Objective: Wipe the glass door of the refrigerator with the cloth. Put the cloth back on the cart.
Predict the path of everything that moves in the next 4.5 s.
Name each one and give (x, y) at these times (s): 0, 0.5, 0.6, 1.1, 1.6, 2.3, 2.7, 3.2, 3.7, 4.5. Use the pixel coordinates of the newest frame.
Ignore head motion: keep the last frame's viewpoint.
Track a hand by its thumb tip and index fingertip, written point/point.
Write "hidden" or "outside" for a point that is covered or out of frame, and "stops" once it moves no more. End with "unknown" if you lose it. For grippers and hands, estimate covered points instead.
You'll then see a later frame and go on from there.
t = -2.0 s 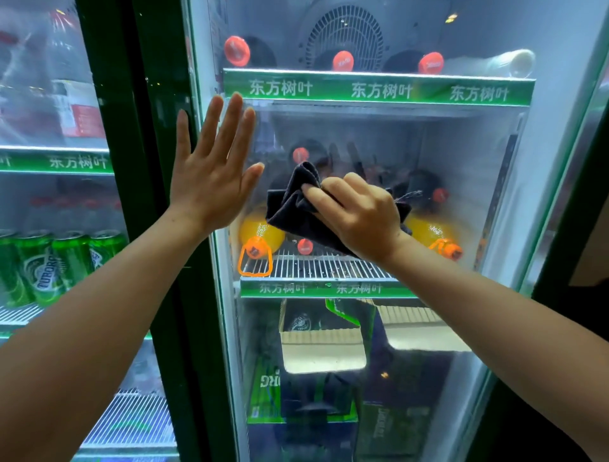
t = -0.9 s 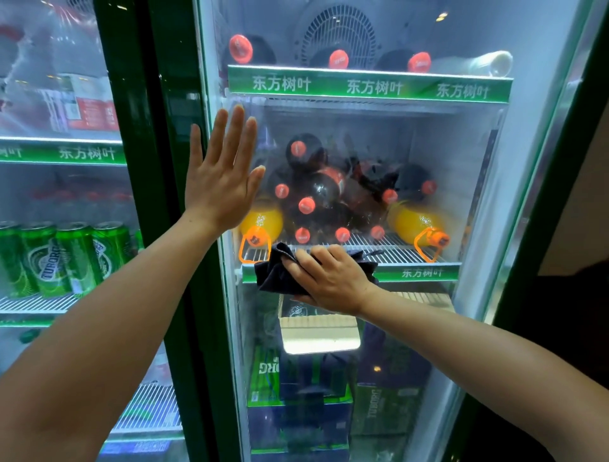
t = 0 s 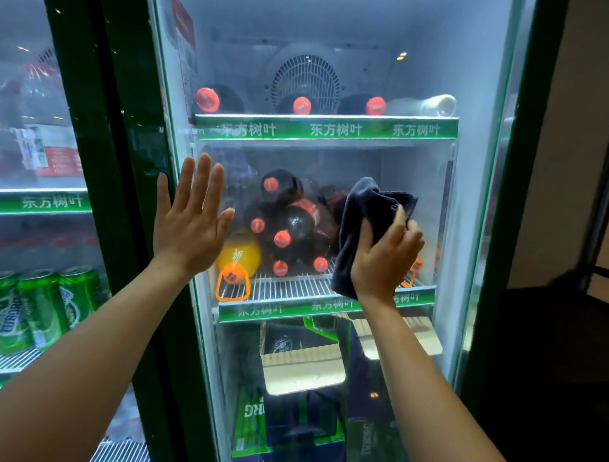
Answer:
dark gray cloth: (368, 229) (272, 293) (260, 299) (266, 249) (354, 203) (302, 249) (253, 289) (246, 306) (273, 283) (436, 357)
left hand: (232, 206)/(212, 161) (230, 205)/(213, 161) (230, 205)/(213, 161) (233, 200)/(212, 163) (234, 202)/(213, 162) (230, 205)/(212, 161) (229, 205)/(212, 161) (230, 205)/(213, 161) (246, 263)/(254, 249) (438, 319)/(445, 317)
right hand: (363, 220)/(395, 211) (264, 283)/(286, 267) (247, 289)/(266, 271) (258, 238)/(273, 211) (355, 193)/(376, 176) (299, 236)/(318, 218) (250, 284)/(256, 261) (246, 303)/(244, 280) (275, 266)/(294, 239) (441, 328)/(453, 305)

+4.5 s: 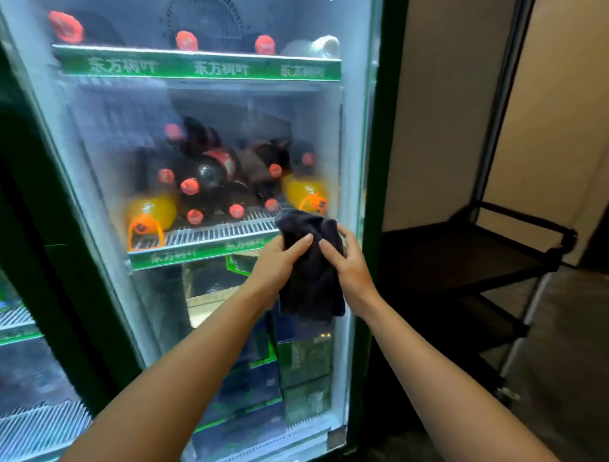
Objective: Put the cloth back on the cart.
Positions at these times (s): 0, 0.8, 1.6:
dark gray cloth: (310, 266) (446, 288) (392, 274)
left hand: (311, 237)/(316, 234) (438, 265)/(435, 268) (382, 262)/(375, 267)
right hand: (316, 245)/(323, 225) (455, 264)/(454, 261) (394, 261)/(394, 261)

